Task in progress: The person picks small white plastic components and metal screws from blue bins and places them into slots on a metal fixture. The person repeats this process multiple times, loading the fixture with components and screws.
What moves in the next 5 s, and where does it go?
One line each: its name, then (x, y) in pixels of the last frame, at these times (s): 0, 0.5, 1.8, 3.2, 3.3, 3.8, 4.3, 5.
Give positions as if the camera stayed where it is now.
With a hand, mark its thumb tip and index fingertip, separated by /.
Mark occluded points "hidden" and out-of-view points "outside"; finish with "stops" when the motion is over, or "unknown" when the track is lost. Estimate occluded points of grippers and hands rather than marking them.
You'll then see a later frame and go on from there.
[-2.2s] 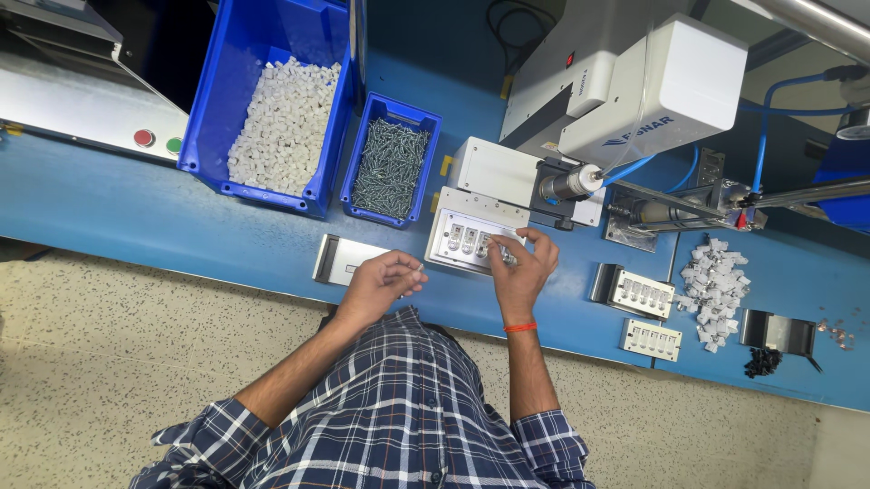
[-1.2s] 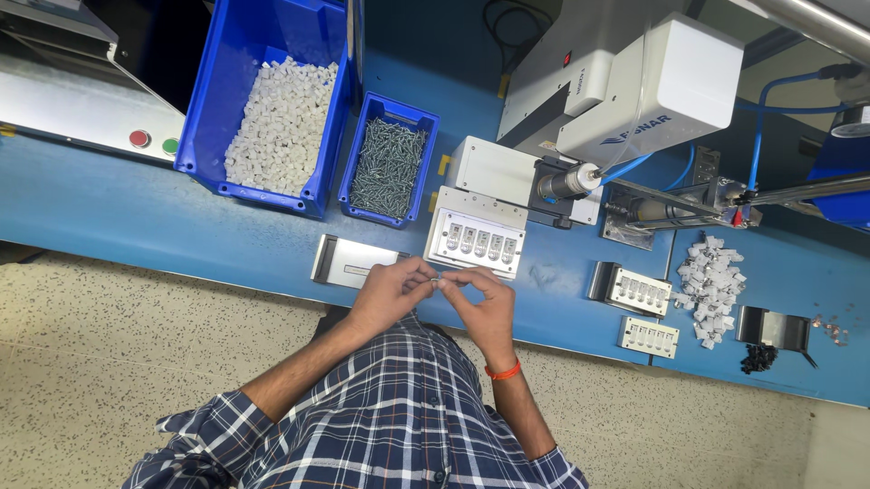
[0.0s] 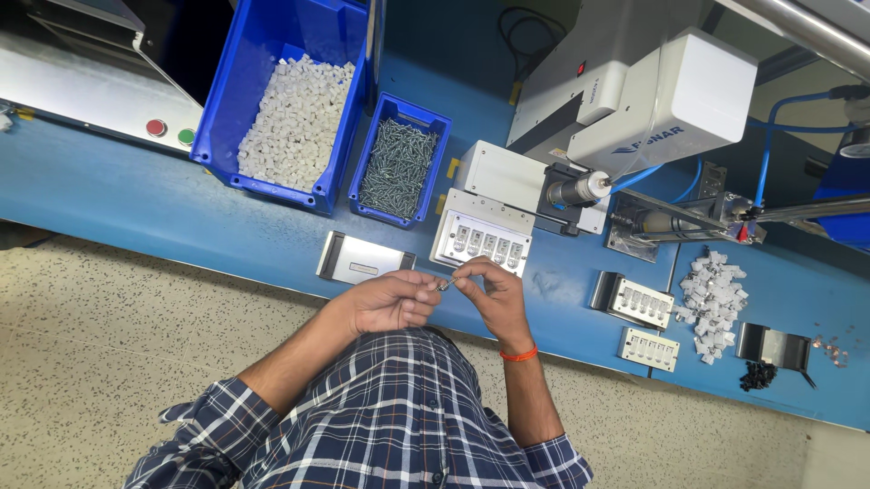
five-slot metal fixture plate: (484, 246) (484, 246) (484, 246) (389, 251) (356, 262) (357, 255) (366, 257) (366, 257)
small metal screw: (447, 284) (486, 241) hidden hidden hidden hidden hidden hidden
left hand: (427, 287)/(440, 286) (418, 277)/(425, 271) (429, 273)/(431, 255) (306, 224)/(310, 215) (290, 203)/(292, 195) (320, 170)/(315, 136) (327, 161)/(327, 153) (306, 134)/(318, 139)
right hand: (456, 282)/(455, 275) (490, 246)/(493, 238) (468, 257)/(469, 251) (398, 280)/(407, 231) (367, 286)/(374, 238) (356, 278)/(360, 234) (359, 284)/(364, 264) (386, 296)/(391, 281)

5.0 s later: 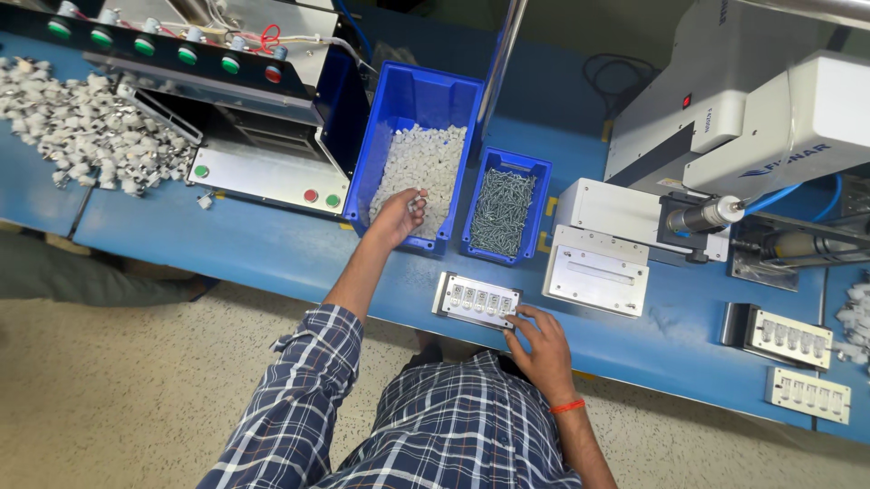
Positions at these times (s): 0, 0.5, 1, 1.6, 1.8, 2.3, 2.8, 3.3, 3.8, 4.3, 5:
handful of white plastic components: (415, 206) (488, 321) (482, 319) (427, 297) (424, 299) (420, 301) (439, 306) (455, 308) (445, 307) stops
left hand: (417, 191)/(426, 194) (487, 319)/(493, 329) (484, 312)/(493, 321) (441, 295)/(448, 295) (437, 297)/(445, 298) (437, 300)/(444, 300) (447, 293)/(457, 301) (466, 293)/(467, 305) (452, 295)/(466, 301) (445, 295)/(456, 295) (441, 288)/(453, 293)
right hand: (505, 333)/(508, 318) (500, 333)/(495, 315) (511, 319)/(504, 307) (504, 302)/(502, 295) (503, 303)/(501, 296) (499, 305)/(499, 301) (497, 301)/(499, 296) (471, 302)/(473, 292) (482, 303)/(482, 294) (493, 301)/(495, 295) (490, 300)/(493, 295)

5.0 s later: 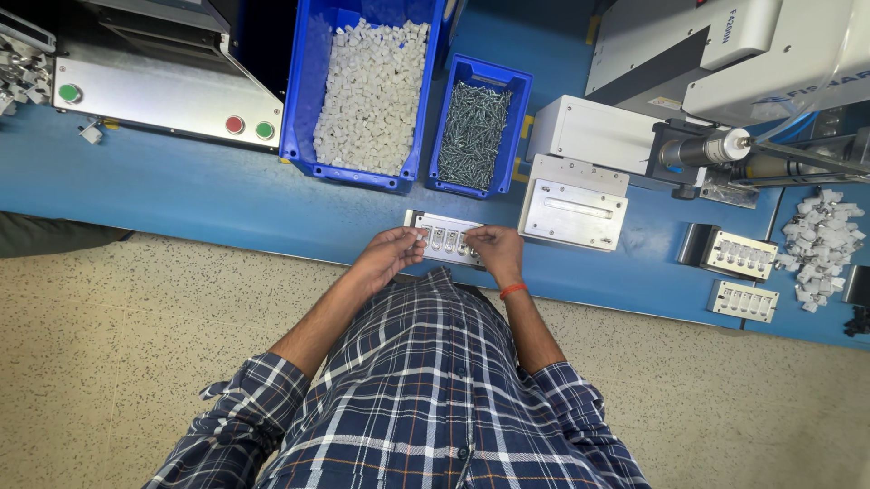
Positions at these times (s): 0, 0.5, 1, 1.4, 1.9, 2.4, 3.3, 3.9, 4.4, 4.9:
handful of white plastic components: (412, 249) (430, 246) (417, 251) (408, 245) (407, 245) (406, 245) (423, 237) (415, 243) (406, 243) (420, 235)
left hand: (412, 232)/(425, 236) (431, 238)/(441, 238) (420, 237)/(431, 236) (409, 236)/(421, 236) (406, 235)/(418, 234) (406, 236)/(414, 232) (419, 233)/(428, 237) (412, 240)/(423, 231) (406, 233)/(416, 232) (415, 236)/(418, 231)
right hand: (466, 240)/(470, 234) (450, 249)/(452, 232) (460, 238)/(463, 231) (456, 238)/(459, 231) (456, 238)/(458, 231) (453, 235)/(455, 227) (436, 243)/(436, 227) (448, 233)/(449, 225) (446, 230)/(448, 223) (428, 243)/(425, 225)

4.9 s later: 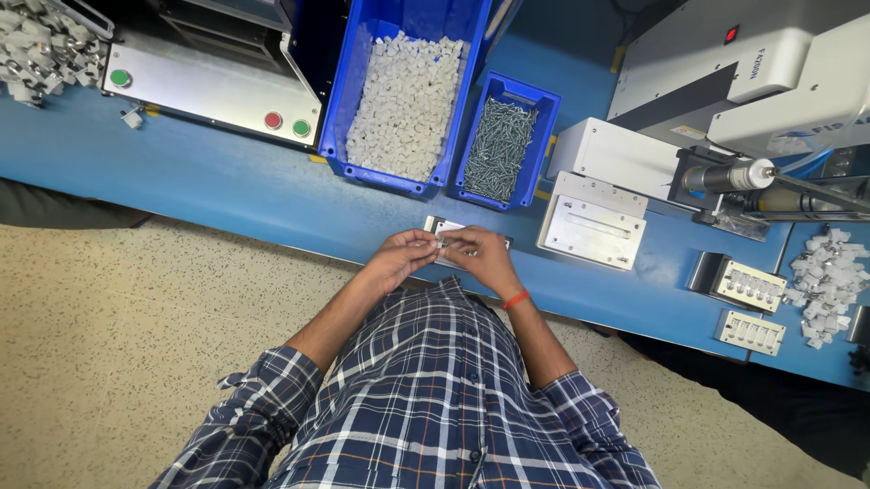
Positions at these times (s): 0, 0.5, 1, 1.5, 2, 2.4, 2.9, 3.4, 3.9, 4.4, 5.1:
bunch of white plastic and metal assemblies: hidden (460, 249) (460, 249) (460, 249) (464, 244) (466, 248) (480, 250) (443, 233) (406, 229) (299, 190) hidden
left hand: (430, 245)/(433, 240) (389, 159)/(401, 150) (392, 210)/(395, 200) (408, 232)/(413, 223) (446, 249)/(449, 232) (451, 228)/(454, 226) (473, 254)/(477, 237) (433, 218)/(449, 217) (408, 204)/(428, 200) (280, 180)/(287, 170) (175, 128)/(160, 136)
right hand: (444, 252)/(443, 234) (459, 244)/(460, 235) (451, 244)/(452, 238) (447, 239)/(451, 231) (467, 250)/(472, 236) (487, 260)/(494, 245) (516, 253)/(514, 248) (497, 251)/(507, 237) (400, 246)/(394, 218) (415, 242)/(414, 208) (460, 257)/(472, 223)

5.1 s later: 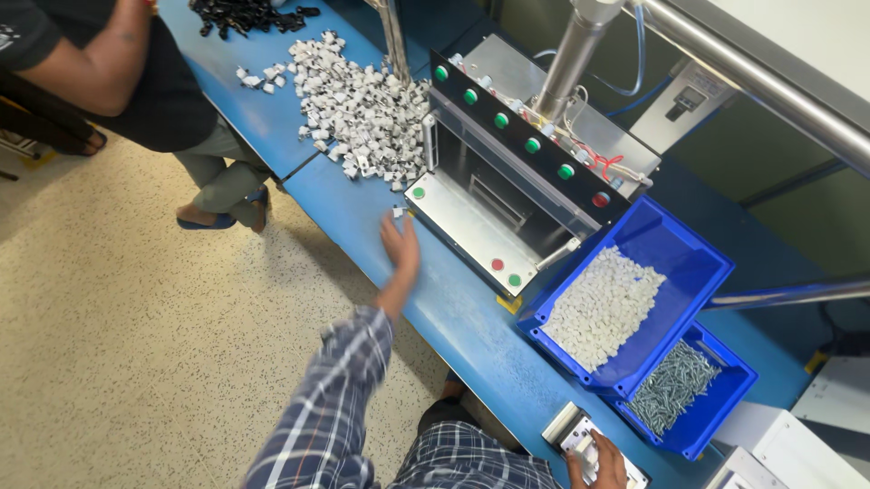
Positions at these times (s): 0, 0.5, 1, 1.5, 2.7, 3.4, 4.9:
five-slot metal fixture plate: (601, 456) (593, 438) outside outside outside stops
left hand: (410, 215)/(391, 211) (519, 429)/(542, 375) (511, 427)/(556, 383) (516, 421)/(528, 336) (484, 411)/(487, 333) (492, 409)/(496, 329) (503, 414)/(507, 334)
right hand: (567, 450)/(596, 427) (566, 448)/(591, 416) outside outside outside outside outside

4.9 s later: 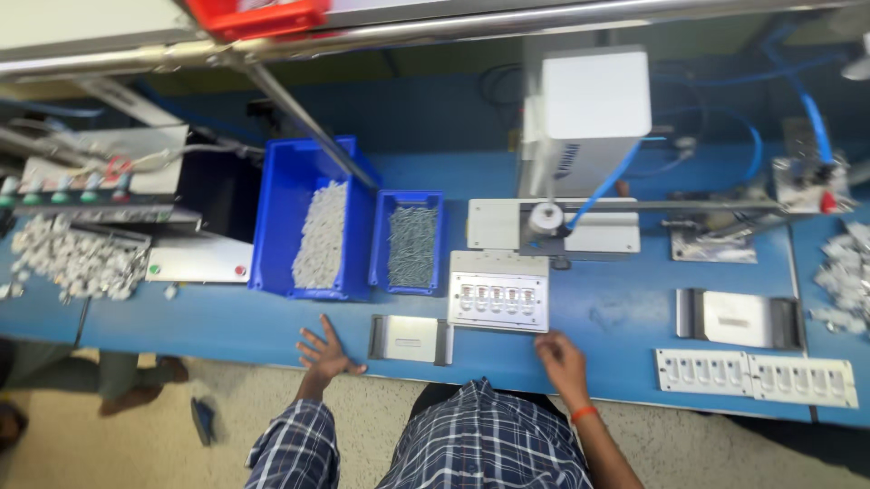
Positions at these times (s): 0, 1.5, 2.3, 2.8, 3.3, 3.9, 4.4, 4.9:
handful of metal screws: hidden hidden (427, 252) (422, 247) (417, 252) (407, 286) (417, 326) (400, 331)
left hand: (366, 368)/(317, 315) (428, 264)/(433, 253) (422, 240)/(429, 237) (424, 241)/(430, 236) (425, 244)/(425, 241) (414, 282)/(420, 278) (422, 327)/(429, 320) (408, 334)/(412, 322)
right hand: (540, 339)/(539, 334) (504, 375)/(517, 341) (504, 375)/(518, 341) (504, 374)/(518, 342) (503, 374)/(517, 342) (480, 372)/(497, 346) (418, 338)/(422, 319) (399, 337)/(405, 325)

